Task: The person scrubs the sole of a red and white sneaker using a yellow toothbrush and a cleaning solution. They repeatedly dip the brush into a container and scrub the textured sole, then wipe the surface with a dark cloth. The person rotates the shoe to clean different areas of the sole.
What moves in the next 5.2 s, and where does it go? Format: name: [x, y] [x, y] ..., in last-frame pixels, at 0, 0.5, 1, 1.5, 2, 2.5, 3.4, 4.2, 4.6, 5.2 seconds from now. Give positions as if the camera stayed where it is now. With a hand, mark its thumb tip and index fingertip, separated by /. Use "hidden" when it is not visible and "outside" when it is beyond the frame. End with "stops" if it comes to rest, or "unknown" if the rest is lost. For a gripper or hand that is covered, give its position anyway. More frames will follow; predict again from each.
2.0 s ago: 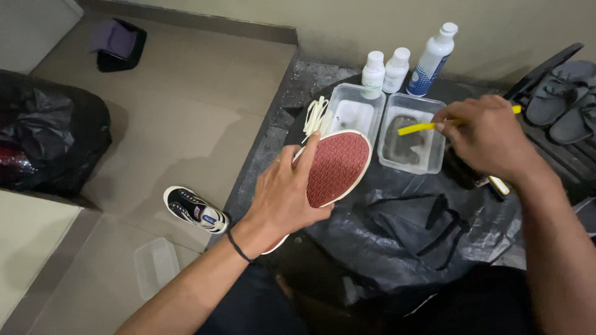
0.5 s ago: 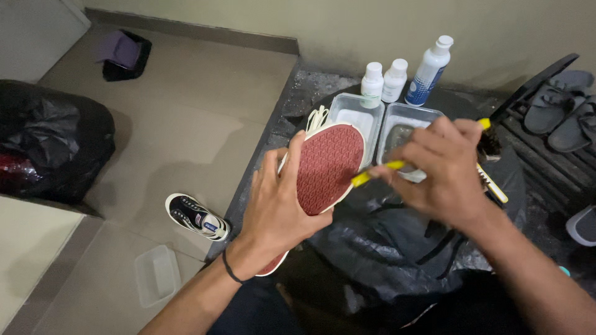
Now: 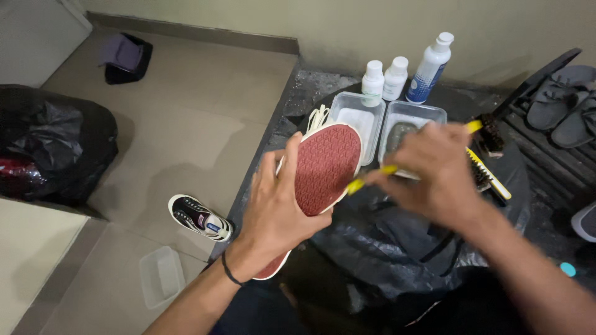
yellow toothbrush: [412, 158] [385, 181] [403, 164] [418, 148] [397, 169] [409, 164] [407, 166] [430, 135] [413, 160] [423, 148]
left hand: [333, 217]/[300, 140] [330, 223]/[302, 146] [325, 215]/[294, 143] [325, 219]/[297, 146] [322, 219]/[301, 145] [320, 219]/[300, 146] [318, 210]/[297, 142] stops
right hand: [363, 192]/[389, 180] [343, 207]/[366, 197] [355, 192]/[384, 187] [373, 169]/[398, 163] [354, 205]/[379, 188] [363, 190]/[396, 187] [365, 194]/[396, 189] [381, 150]/[410, 144] [368, 185]/[395, 182] [372, 165]/[402, 162]

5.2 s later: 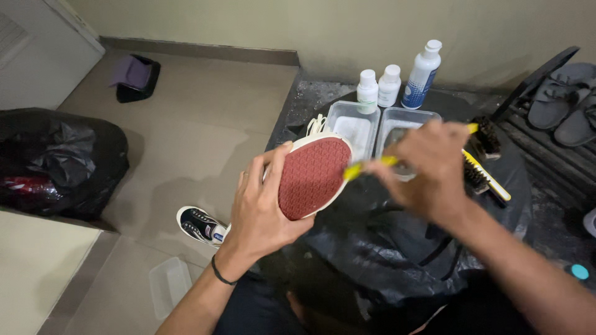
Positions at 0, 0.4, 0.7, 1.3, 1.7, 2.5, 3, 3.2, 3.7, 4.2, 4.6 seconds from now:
red-soled sneaker: [299, 191] [298, 190] [296, 191] [300, 194] [296, 188] [288, 187] [284, 184] [287, 187] [287, 187] [287, 186] [292, 191]
yellow toothbrush: [408, 153] [388, 174] [390, 173] [398, 169] [398, 161] [380, 177] [390, 158] [367, 185] [390, 163] [375, 175] [400, 153]
left hand: [312, 217]/[289, 151] [311, 215]/[288, 151] [311, 218]/[287, 152] [313, 220]/[292, 154] [311, 217]/[284, 148] [321, 208]/[269, 144] [316, 207]/[264, 143] [325, 210]/[266, 145] [317, 207]/[266, 144] [316, 210]/[267, 145] [315, 220]/[281, 149]
right hand: [359, 172]/[390, 167] [344, 199]/[371, 189] [347, 198]/[375, 186] [359, 190]/[390, 184] [352, 180]/[379, 179] [331, 201]/[365, 193] [342, 178]/[375, 178] [326, 211]/[353, 201] [344, 177]/[383, 181] [330, 204]/[362, 193] [353, 167]/[387, 167]

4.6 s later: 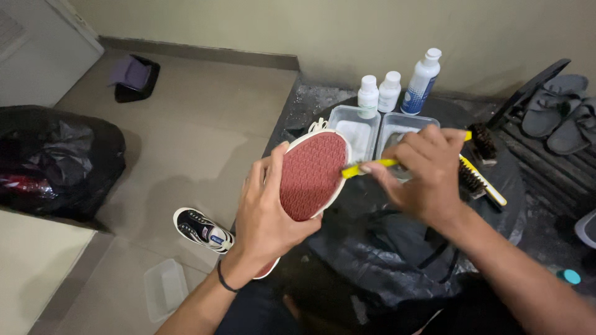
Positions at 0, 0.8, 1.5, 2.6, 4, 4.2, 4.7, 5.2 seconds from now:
yellow toothbrush: [403, 156] [398, 173] [420, 147] [402, 168] [407, 149] [385, 175] [384, 169] [381, 172]
left hand: [318, 221]/[287, 150] [318, 233]/[302, 160] [321, 233]/[302, 158] [321, 226]/[299, 153] [325, 219]/[286, 148] [322, 216]/[282, 148] [322, 209]/[271, 147] [321, 207]/[267, 146]
right hand: [357, 170]/[391, 170] [362, 195]/[383, 187] [380, 164]/[404, 162] [363, 200]/[385, 189] [367, 158]/[396, 160] [345, 190]/[370, 187] [343, 179]/[372, 183] [339, 185]/[368, 189]

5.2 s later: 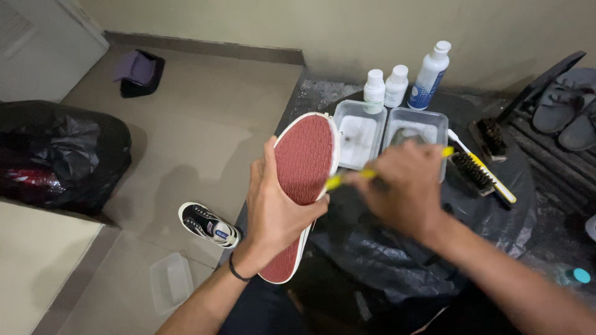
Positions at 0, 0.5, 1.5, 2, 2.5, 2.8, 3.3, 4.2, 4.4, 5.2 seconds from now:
red-soled sneaker: [294, 186] [294, 186] [302, 189] [309, 192] [316, 196] [315, 196] [312, 194] [300, 188] [297, 188] [293, 187]
yellow toothbrush: [387, 168] [375, 183] [385, 179] [418, 143] [423, 149] [420, 154] [419, 151] [405, 154] [395, 163] [381, 179]
left hand: [326, 204]/[272, 141] [328, 209]/[275, 139] [328, 219]/[290, 141] [332, 226]/[301, 144] [333, 230]/[311, 149] [334, 230]/[312, 150] [332, 226]/[305, 146] [331, 213]/[286, 140] [328, 213]/[281, 141] [326, 211]/[274, 140]
right hand: [345, 181]/[374, 185] [341, 196]/[360, 194] [348, 198]/[371, 194] [381, 158]/[407, 160] [387, 169]/[403, 166] [384, 180]/[403, 173] [381, 169]/[400, 168] [368, 163]/[387, 163] [358, 173]/[381, 175] [349, 190]/[366, 190]

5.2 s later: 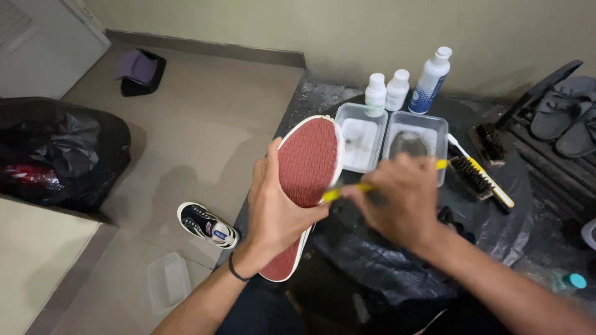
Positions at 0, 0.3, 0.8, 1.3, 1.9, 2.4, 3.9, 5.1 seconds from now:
red-soled sneaker: [295, 187] [297, 187] [297, 187] [304, 191] [309, 195] [315, 196] [317, 196] [303, 192]
yellow toothbrush: [383, 181] [385, 180] [395, 164] [389, 177] [414, 157] [418, 156] [412, 166] [404, 164]
left hand: [328, 211]/[278, 140] [328, 212]/[281, 140] [328, 212]/[282, 139] [331, 218]/[292, 143] [334, 225]/[302, 146] [336, 226]/[312, 147] [337, 227]/[313, 149] [335, 217]/[294, 144]
right hand: [351, 191]/[368, 192] [351, 193]/[372, 196] [360, 175]/[378, 175] [358, 195]/[377, 194] [378, 174]/[401, 173] [383, 177]/[401, 171] [371, 190]/[392, 185] [365, 178]/[386, 179]

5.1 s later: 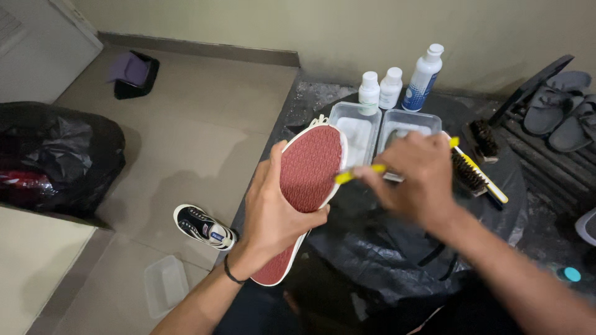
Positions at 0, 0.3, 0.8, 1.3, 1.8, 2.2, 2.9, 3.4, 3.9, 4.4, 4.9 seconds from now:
red-soled sneaker: [295, 193] [292, 192] [293, 194] [296, 197] [289, 201] [289, 200] [293, 201] [300, 208] [302, 208] stops
yellow toothbrush: [395, 162] [388, 165] [378, 172] [368, 187] [378, 171] [380, 169] [378, 173] [402, 151] [394, 170] [403, 153] [403, 156]
left hand: [327, 217]/[285, 144] [325, 214]/[281, 145] [323, 216]/[281, 147] [320, 222]/[285, 150] [313, 226]/[278, 153] [313, 222]/[278, 151] [319, 231]/[285, 154] [327, 238]/[300, 156] [329, 238]/[305, 157] stops
right hand: [357, 176]/[377, 177] [353, 178]/[374, 178] [344, 190]/[366, 186] [338, 204]/[357, 204] [348, 186]/[365, 185] [345, 188]/[364, 188] [345, 193]/[364, 191] [368, 173]/[388, 171] [361, 193]/[382, 188] [369, 168]/[388, 167] [370, 178]/[387, 174]

